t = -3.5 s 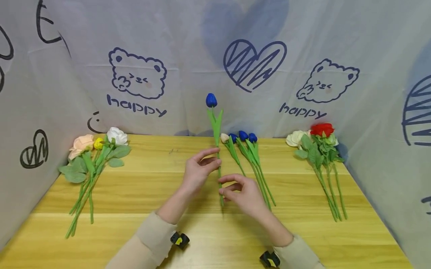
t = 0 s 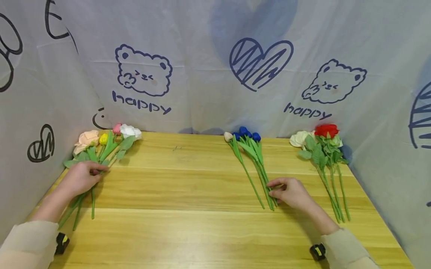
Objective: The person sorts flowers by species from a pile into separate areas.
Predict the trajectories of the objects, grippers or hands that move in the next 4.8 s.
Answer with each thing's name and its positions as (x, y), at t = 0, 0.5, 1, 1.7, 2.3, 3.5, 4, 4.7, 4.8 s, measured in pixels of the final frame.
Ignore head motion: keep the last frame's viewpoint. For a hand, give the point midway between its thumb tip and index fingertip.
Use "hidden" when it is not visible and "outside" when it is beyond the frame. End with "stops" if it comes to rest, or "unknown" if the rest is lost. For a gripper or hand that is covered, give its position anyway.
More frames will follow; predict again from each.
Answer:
white rose: (110, 164) (118, 156) (148, 144) (207, 143) (235, 147) (257, 143) (294, 145) (331, 158) (330, 159)
left hand: (110, 170) (121, 161) (150, 149) (204, 146) (228, 148) (208, 146) (161, 145) (113, 160) (111, 162)
right hand: (264, 187) (268, 178) (265, 166) (237, 169) (227, 181) (254, 176) (285, 175) (322, 180) (324, 180)

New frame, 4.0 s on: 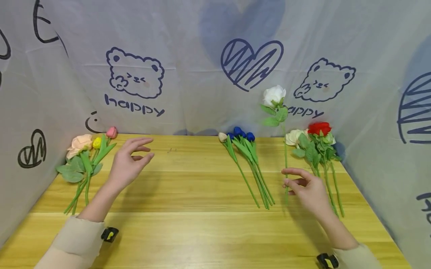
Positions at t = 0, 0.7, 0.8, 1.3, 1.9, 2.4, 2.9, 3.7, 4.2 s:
white rose: (285, 143) (323, 156) (322, 157) (322, 161) (321, 161) (321, 162) (321, 162) (315, 165) (315, 165)
yellow tulip: (90, 171) (90, 171) (90, 171) (85, 170) (85, 173) (88, 176) (85, 175) (96, 160) (140, 148)
left hand: (155, 147) (106, 163) (104, 166) (100, 179) (95, 181) (94, 181) (93, 178) (117, 156) (154, 144)
right hand: (278, 173) (316, 177) (317, 178) (318, 181) (316, 181) (316, 181) (316, 181) (310, 162) (274, 158)

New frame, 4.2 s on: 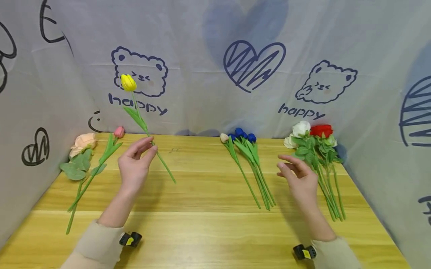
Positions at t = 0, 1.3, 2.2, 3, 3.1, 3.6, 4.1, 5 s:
yellow tulip: (146, 132) (215, 143) (224, 139) (253, 157) (252, 158) (248, 162) stops
left hand: (156, 142) (216, 153) (211, 152) (146, 159) (137, 160) (108, 170) (103, 175) (101, 175)
right hand: (275, 159) (218, 176) (226, 173) (253, 180) stops

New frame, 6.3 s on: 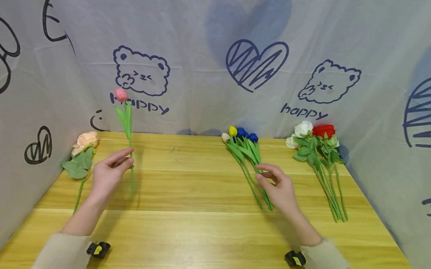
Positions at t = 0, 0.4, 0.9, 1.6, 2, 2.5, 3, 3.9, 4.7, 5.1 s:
pink tulip: (130, 140) (168, 133) (216, 130) (227, 138) (226, 137) (240, 139) (255, 154) (256, 159) stops
left hand: (136, 153) (171, 150) (214, 150) (225, 155) (226, 154) (208, 154) (166, 161) (98, 180) (90, 186) (89, 183)
right hand: (253, 169) (237, 170) (220, 175) (221, 180) (224, 178) (241, 179) (259, 184) (262, 188) stops

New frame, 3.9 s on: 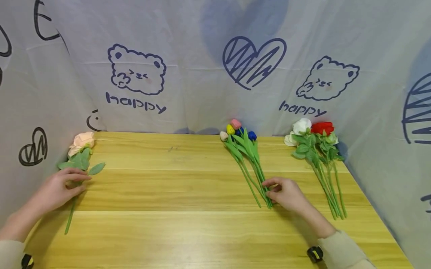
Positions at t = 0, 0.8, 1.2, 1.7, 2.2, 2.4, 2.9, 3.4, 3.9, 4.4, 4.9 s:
peach rose: (80, 173) (79, 180) (80, 178) (86, 174) (93, 164) (99, 155) (131, 138) (180, 132) (212, 134) (218, 138) (239, 133)
left hand: (95, 181) (87, 187) (86, 184) (89, 181) (102, 170) (108, 163) (140, 149) (185, 145) (213, 147) (219, 151) (238, 145)
right hand: (260, 187) (259, 187) (260, 186) (260, 186) (263, 175) (265, 168) (254, 158) (231, 162) (214, 172) (216, 174) (237, 169)

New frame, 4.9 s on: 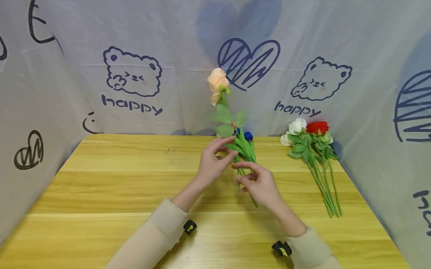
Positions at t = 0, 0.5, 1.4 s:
peach rose: (233, 133) (289, 137) (323, 159)
left hand: (234, 145) (249, 164) (241, 176)
right hand: (233, 169) (283, 172) (319, 185)

